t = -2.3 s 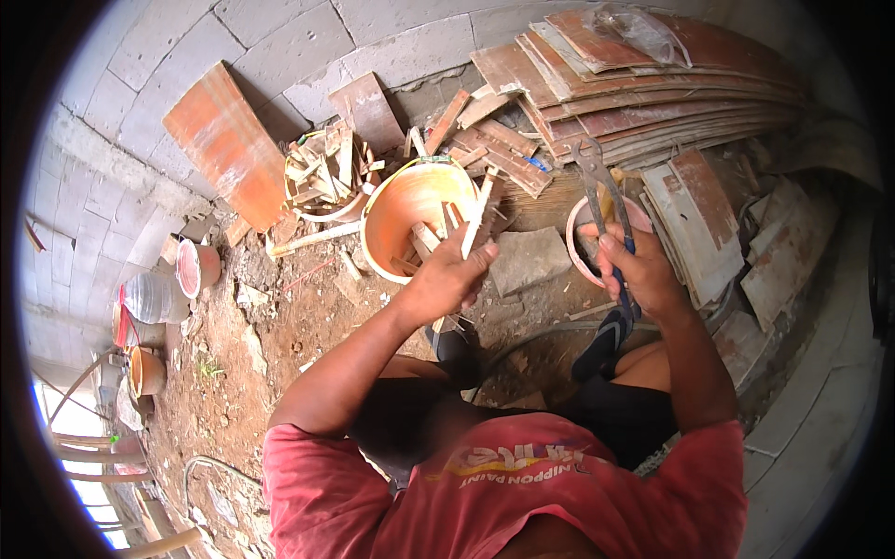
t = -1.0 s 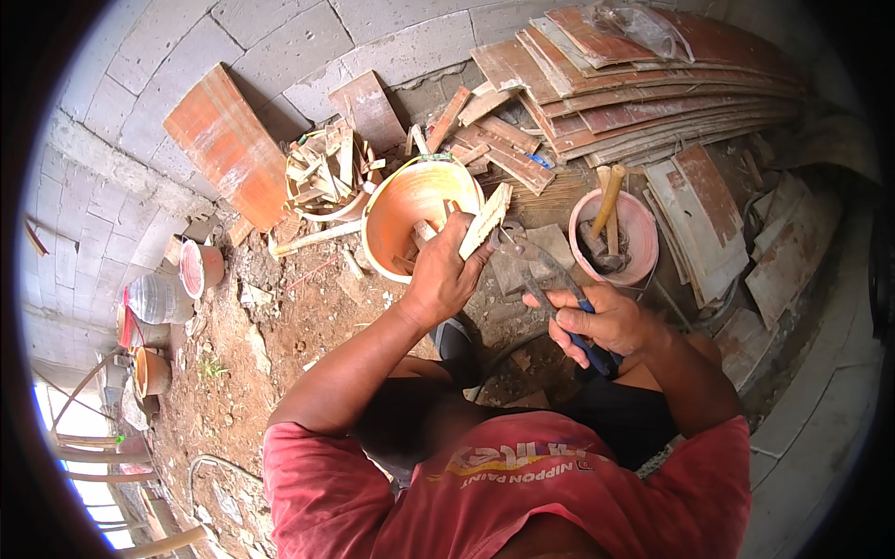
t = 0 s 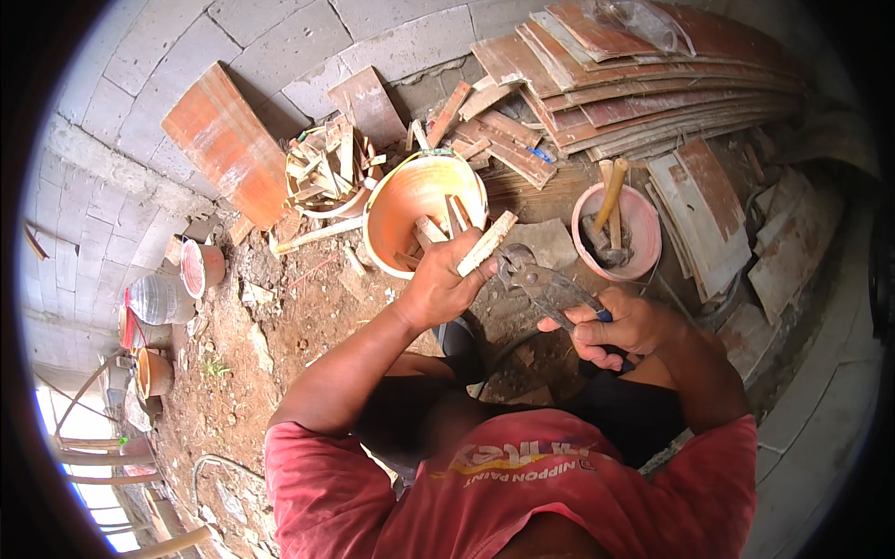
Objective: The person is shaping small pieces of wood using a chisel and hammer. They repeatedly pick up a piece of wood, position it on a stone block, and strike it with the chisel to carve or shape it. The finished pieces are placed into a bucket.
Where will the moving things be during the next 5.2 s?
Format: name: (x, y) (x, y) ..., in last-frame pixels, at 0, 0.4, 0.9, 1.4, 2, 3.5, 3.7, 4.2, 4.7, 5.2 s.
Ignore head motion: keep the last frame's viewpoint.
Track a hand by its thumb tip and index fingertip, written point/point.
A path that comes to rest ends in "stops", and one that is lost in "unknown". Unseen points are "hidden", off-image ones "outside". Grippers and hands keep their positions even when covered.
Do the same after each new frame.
blue-handled metal pincers: (559, 296) (574, 311) (588, 280) (616, 305) (561, 280) (632, 258) (633, 252) (632, 252) (623, 249) (601, 255)
small plywood strip: (475, 254) (479, 279) (515, 234) (531, 295) (531, 297) (553, 229) (549, 228) (552, 230) (557, 216) (548, 225)
left hand: (497, 265)/(488, 257) (487, 297)/(483, 285) (529, 241)/(516, 246) (534, 291)/(539, 300) (534, 287)/(541, 300) (567, 232)/(568, 222) (564, 229)/(564, 221) (570, 235)/(568, 222) (566, 218)/(560, 219) (560, 223)/(555, 221)
right hand: (577, 336)/(543, 324) (591, 339)/(564, 338) (593, 284)/(580, 268) (609, 317)/(615, 303) (562, 280)/(564, 267) (643, 275)/(625, 253) (639, 268)/(628, 253) (639, 268)/(640, 283) (628, 267)/(634, 287) (600, 265)/(602, 280)

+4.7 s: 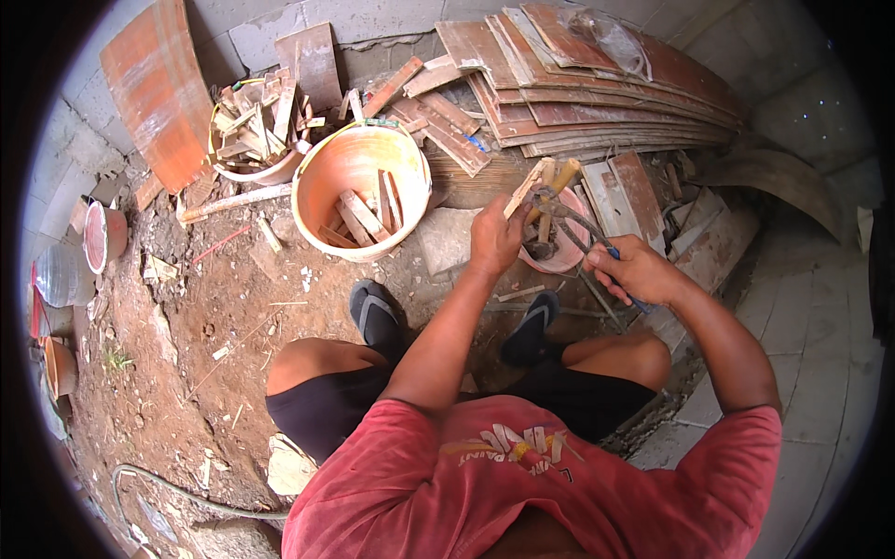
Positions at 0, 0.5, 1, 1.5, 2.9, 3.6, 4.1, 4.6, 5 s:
blue-handled metal pincers: (587, 240) (557, 245) (502, 271) (493, 254) (488, 268) (484, 269) (572, 241) (587, 264) (596, 265)
small plywood strip: (515, 203) (497, 211) (457, 280) (458, 281) (457, 281) (456, 282) (492, 233) (510, 229) (518, 229)
left hand: (526, 205)/(516, 206) (511, 210)/(503, 208) (461, 279)/(464, 286) (464, 276)/(466, 283) (463, 278)/(465, 286) (463, 279)/(464, 287) (500, 243)/(493, 238) (530, 236)/(529, 238) (540, 243)/(539, 246)
right hand: (592, 258)/(593, 276) (556, 254)/(554, 269) (506, 283)/(514, 271) (487, 266)/(496, 260) (488, 276)/(494, 270) (481, 279)/(491, 277) (574, 258)/(566, 245) (599, 281)/(579, 258) (603, 282)/(579, 262)

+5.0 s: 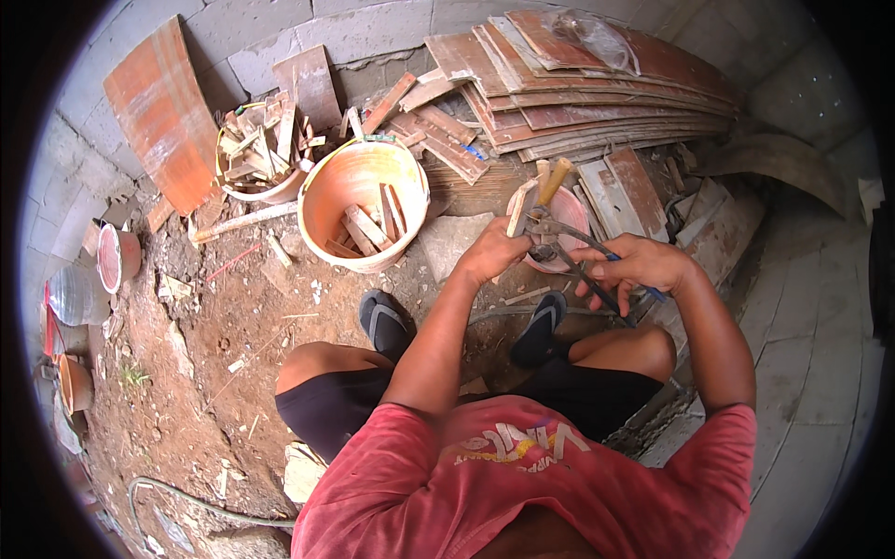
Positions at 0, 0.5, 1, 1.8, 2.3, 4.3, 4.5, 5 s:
blue-handled metal pincers: (587, 257) (598, 221) (594, 216) (615, 230) (623, 236) (577, 252) (580, 257) (548, 256)
small plywood strip: (512, 229) (512, 213) (517, 227) (530, 252) (489, 194) (467, 265) (457, 278) (453, 282)
left hand: (534, 241)/(533, 244) (519, 224)/(519, 221) (529, 225)/(527, 227) (537, 267)/(537, 267) (501, 209)/(506, 206) (473, 275)/(472, 263) (466, 288)/(465, 284) (460, 289)/(462, 295)
right hand: (594, 273)/(572, 256) (615, 238)/(594, 205) (616, 224)/(592, 190) (637, 231)/(645, 228) (630, 244)/(638, 242) (596, 265)/(593, 268) (589, 266)/(595, 270) (555, 267)/(560, 263)

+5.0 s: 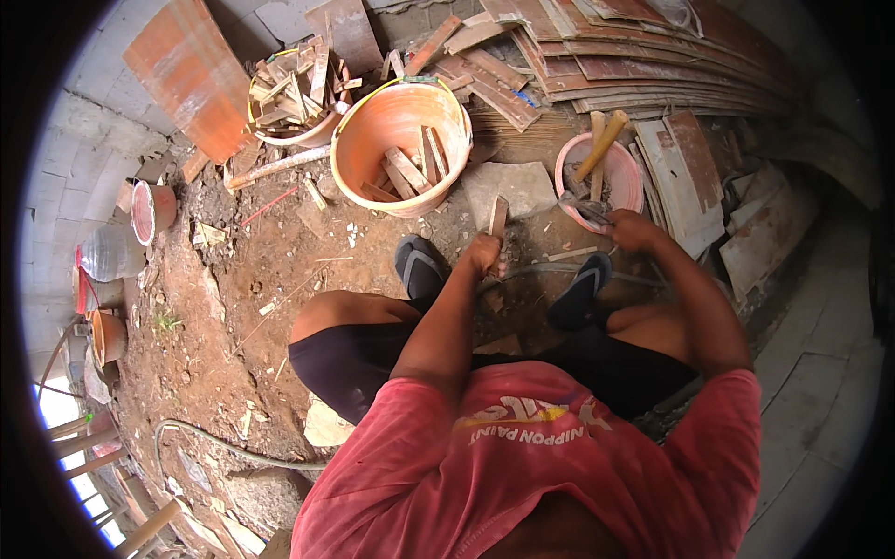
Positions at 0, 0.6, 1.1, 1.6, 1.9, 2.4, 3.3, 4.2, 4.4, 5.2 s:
blue-handled metal pincers: (598, 215) (556, 207) (549, 190) (550, 162) (533, 210) (543, 190) (533, 234) (591, 219) (608, 226) (634, 228)
small plywood strip: (496, 232) (503, 239) (497, 239) (500, 238) (505, 236) (500, 237) (507, 236) (518, 210) (528, 203) (553, 184)
left hand: (503, 240)/(505, 246) (509, 242)/(509, 249) (503, 242)/(503, 251) (500, 239)/(506, 248) (509, 237)/(512, 246) (507, 237)/(508, 246) (510, 238)/(512, 247) (521, 210)/(524, 219) (528, 205)/(541, 202) (569, 199)/(564, 198)
right hand: (605, 229)/(611, 225) (557, 218)/(566, 215) (540, 203)/(552, 197) (538, 187)/(553, 183) (531, 222)/(542, 215) (532, 205)/(547, 205) (533, 232)/(544, 227) (585, 219)/(581, 212) (607, 238)/(600, 213) (633, 248)/(619, 210)

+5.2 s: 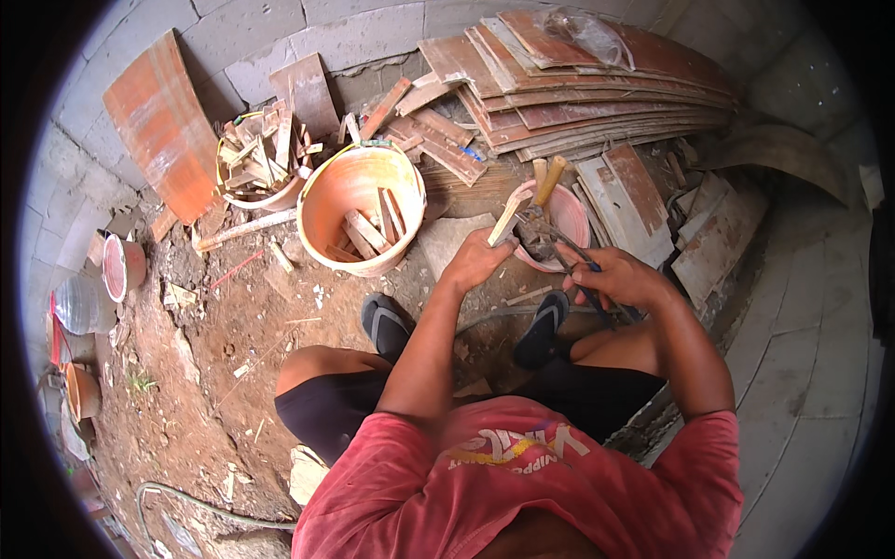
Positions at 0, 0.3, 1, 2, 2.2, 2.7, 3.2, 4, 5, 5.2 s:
blue-handled metal pincers: (576, 260) (575, 258) (587, 238) (461, 226) (460, 229) (473, 225) (458, 224) (482, 266) (579, 248) (592, 240)
small plywood strip: (499, 232) (500, 234) (513, 199) (358, 219) (374, 223) (394, 217) (393, 206) (393, 257) (353, 238) (357, 238)
left hand: (514, 244)/(511, 244) (512, 245)/(507, 238) (503, 218)/(502, 211) (355, 238)/(351, 222) (377, 242)/(368, 227) (404, 236)/(395, 222) (420, 217)/(415, 208) (391, 276)/(385, 262) (369, 253)/(359, 241) (366, 256)/(358, 247)
right hand: (577, 277)/(561, 247) (578, 281)/(564, 251) (575, 243)/(568, 237) (466, 240)/(479, 244) (471, 250)/(461, 256) (477, 248)/(478, 261) (450, 246)/(455, 265) (487, 285)/(498, 297) (591, 255)/(591, 255) (594, 246)/(594, 242)

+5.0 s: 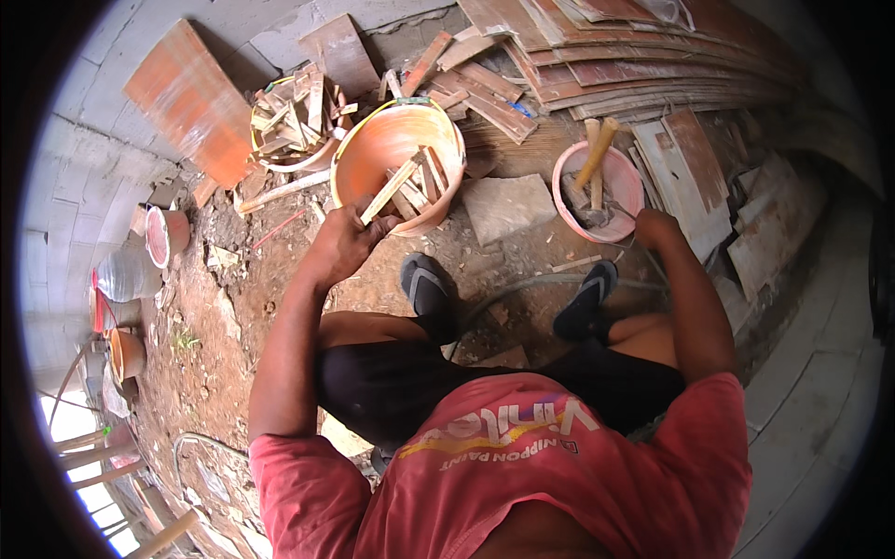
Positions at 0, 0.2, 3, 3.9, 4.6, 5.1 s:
blue-handled metal pincers: (632, 219) (647, 213) hidden (558, 223) (564, 230) (559, 240)
small plywood strip: (379, 204) (384, 203) hidden (465, 168) (470, 199) (470, 183)
right hand: (644, 229)/(644, 229) (648, 219)/(649, 215) (551, 257)/(525, 222) (581, 256)/(534, 208) (562, 254)/(543, 253) (553, 232)/(525, 224)

